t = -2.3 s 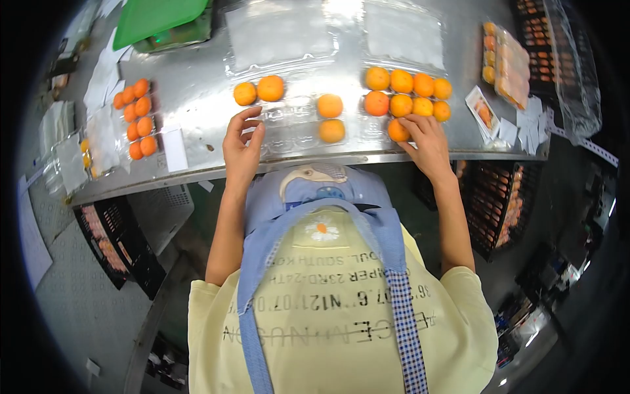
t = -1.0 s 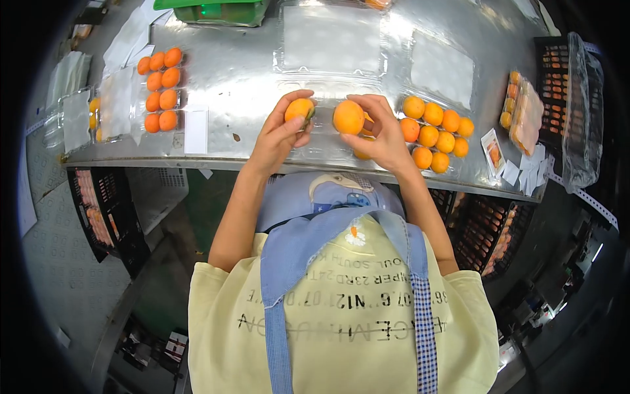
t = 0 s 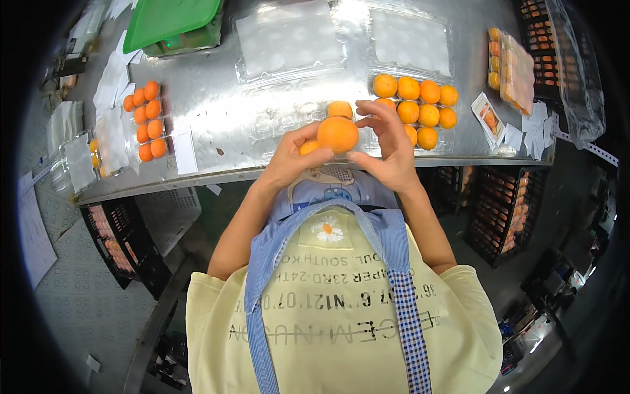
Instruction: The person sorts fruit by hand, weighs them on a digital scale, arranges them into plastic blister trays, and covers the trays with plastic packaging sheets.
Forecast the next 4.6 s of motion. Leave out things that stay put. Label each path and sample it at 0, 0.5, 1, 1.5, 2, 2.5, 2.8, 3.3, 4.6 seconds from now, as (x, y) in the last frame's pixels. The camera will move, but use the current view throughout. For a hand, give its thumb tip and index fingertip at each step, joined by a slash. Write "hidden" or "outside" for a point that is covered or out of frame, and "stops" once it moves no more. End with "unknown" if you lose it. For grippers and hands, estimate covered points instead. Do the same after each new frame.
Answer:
large orange fruit: (338, 134) (346, 139) (352, 141) (430, 143) (450, 141) stops
orange fruit with green calyx: (309, 149) (315, 147) (326, 156) (363, 148) (384, 153) (400, 148) (424, 152) (599, 93) hidden
small orange fruit: (340, 109) (340, 109) (340, 109) (340, 109) (340, 109) (340, 109) (340, 109) (340, 112) (386, 135)
left hand: (334, 154)/(338, 129) (341, 158)/(344, 124) (348, 148)/(350, 141) (367, 143)/(375, 134) (381, 150)/(384, 139) (413, 167)/(399, 131) (427, 169)/(428, 133) (354, 121)/(340, 100) (385, 128)/(371, 113)
right hand: (350, 151)/(360, 109) (352, 149)/(356, 119) (355, 159)/(359, 123) (424, 156)/(436, 131) (451, 151)/(456, 132) (455, 149)/(462, 130) (431, 162)/(428, 133) (601, 103)/(588, 81) (476, 52)/(457, 53)

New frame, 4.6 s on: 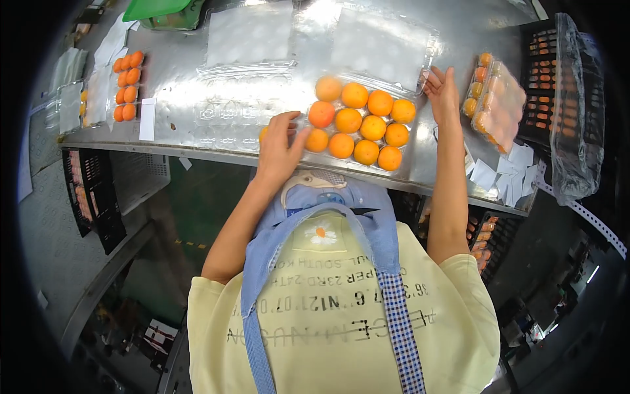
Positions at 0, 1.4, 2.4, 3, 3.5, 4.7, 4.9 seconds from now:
clear clamshell tray of orange fruit: (360, 122) (264, 98) outside outside hidden hidden hidden
left hand: (308, 130)/(300, 114) (208, 123)/(205, 100) outside outside unknown
right hand: (451, 69)/(432, 70) (337, 99)/(337, 92) unknown

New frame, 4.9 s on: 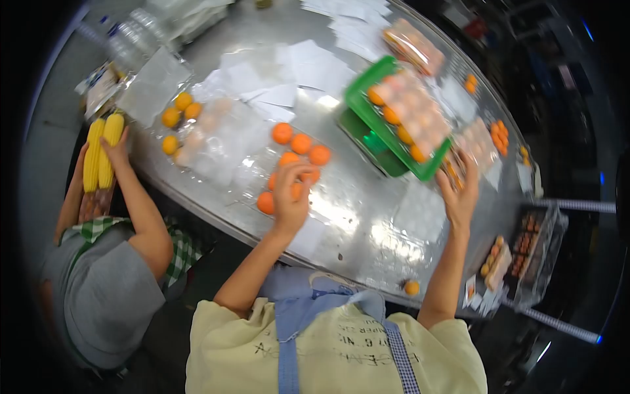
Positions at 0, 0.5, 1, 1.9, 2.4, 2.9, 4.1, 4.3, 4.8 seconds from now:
left hand: (308, 177)/(309, 169) (272, 193)/(271, 184) (260, 202)/(259, 195) (254, 214)/(255, 213) (251, 214)/(254, 215) (252, 213)/(257, 214) (253, 270)/(259, 268) (283, 306)/(277, 303) (280, 312)/(255, 310)
right hand: (440, 171)/(461, 151) (437, 162)/(467, 142) (432, 151)/(459, 133) (491, 109)/(498, 107) (475, 119)/(479, 115) (462, 122)/(465, 114) (376, 193)/(377, 180) (365, 263)/(362, 255) (372, 313)/(366, 308)

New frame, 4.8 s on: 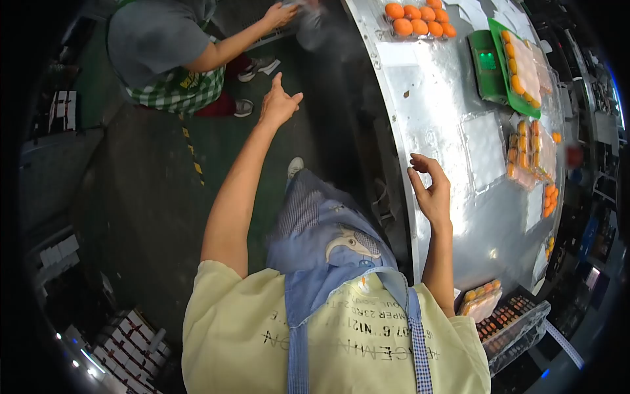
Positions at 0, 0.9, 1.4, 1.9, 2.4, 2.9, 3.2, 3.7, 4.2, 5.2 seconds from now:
large clear plastic bag: hidden (417, 222) (408, 220) (341, 229) (309, 213) (225, 191) (241, 121) (282, 55) outside outside
left hand: (299, 98)/(276, 76) (283, 246)/(284, 241) (296, 247)/(296, 241) (315, 233)/(314, 229) (237, 232)/(241, 233) (189, 213)/(187, 199) (187, 180)/(181, 165) (234, 112)/(217, 107) (360, 72)/(355, 58) (441, 86)/(442, 85)
right hand: (411, 171)/(414, 157) (407, 232)/(396, 230) (399, 249)/(401, 248) (305, 280)/(307, 276) (300, 215)/(305, 211) (240, 157)/(249, 139) (291, 165)/(301, 143) (421, 207)/(444, 195) (451, 187)/(467, 183) (489, 172)/(493, 172)

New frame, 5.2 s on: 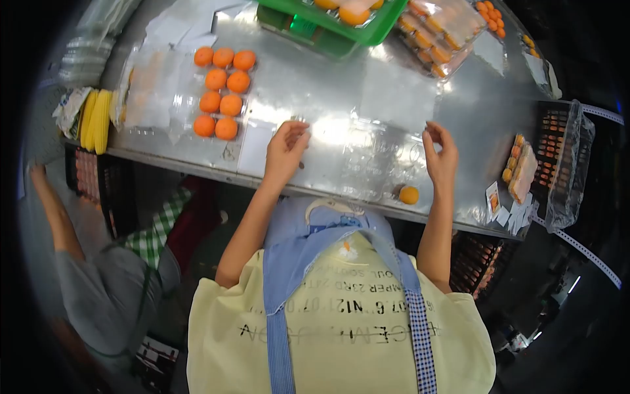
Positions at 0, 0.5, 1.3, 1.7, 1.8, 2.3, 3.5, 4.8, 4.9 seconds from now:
clear clamshell tray of orange fruit: (349, 6) (314, 13) outside stops
large orange fruit: (354, 14) (354, 14) (354, 14) (354, 14) (354, 14) (354, 14) (358, 13) (372, 163) (363, 166)
white packaging sheet: hidden hidden outside outside outside outside (451, 1) stops
left hand: (307, 137)/(306, 128) (270, 143)/(270, 136) (255, 105)/(255, 100) (260, 93)/(262, 86) (259, 91)/(261, 86) (256, 96)/(257, 90) (266, 100)/(267, 95) (295, 135)/(298, 129) (298, 136)/(300, 131)
right hand: (426, 134)/(430, 124) (344, 41)/(351, 31) outside outside outside (468, 5)/(471, 4) (352, 13)/outside (370, 172)/(387, 152) (361, 177)/(377, 155)

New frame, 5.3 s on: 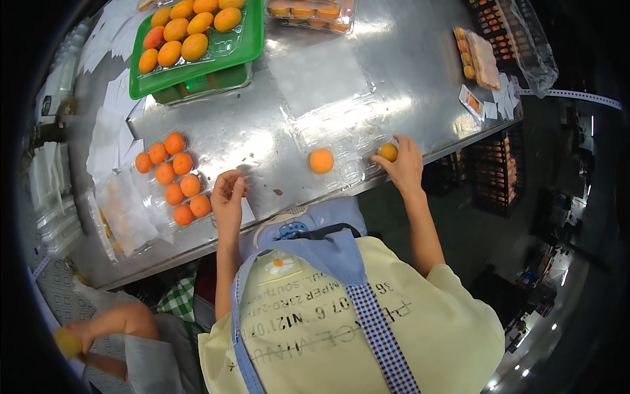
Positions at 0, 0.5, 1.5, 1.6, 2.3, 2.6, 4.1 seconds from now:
yellow-orange fruit: (388, 153) (373, 145) (235, 191) (227, 178) (185, 186) (196, 171) (195, 52)
left hand: (242, 179)/(241, 173) (260, 179)/(258, 165) (206, 184)/(233, 183) (202, 181)/(218, 168) (161, 179)/(188, 151) (178, 174)/(193, 154) (191, 183)/(194, 174)
right hand: (376, 158)/(393, 137) (364, 164)/(379, 131) (183, 177)/(186, 168) (187, 159)/(190, 152) (190, 203)/(168, 171) (200, 187)/(184, 154) (224, 56)/(225, 32)

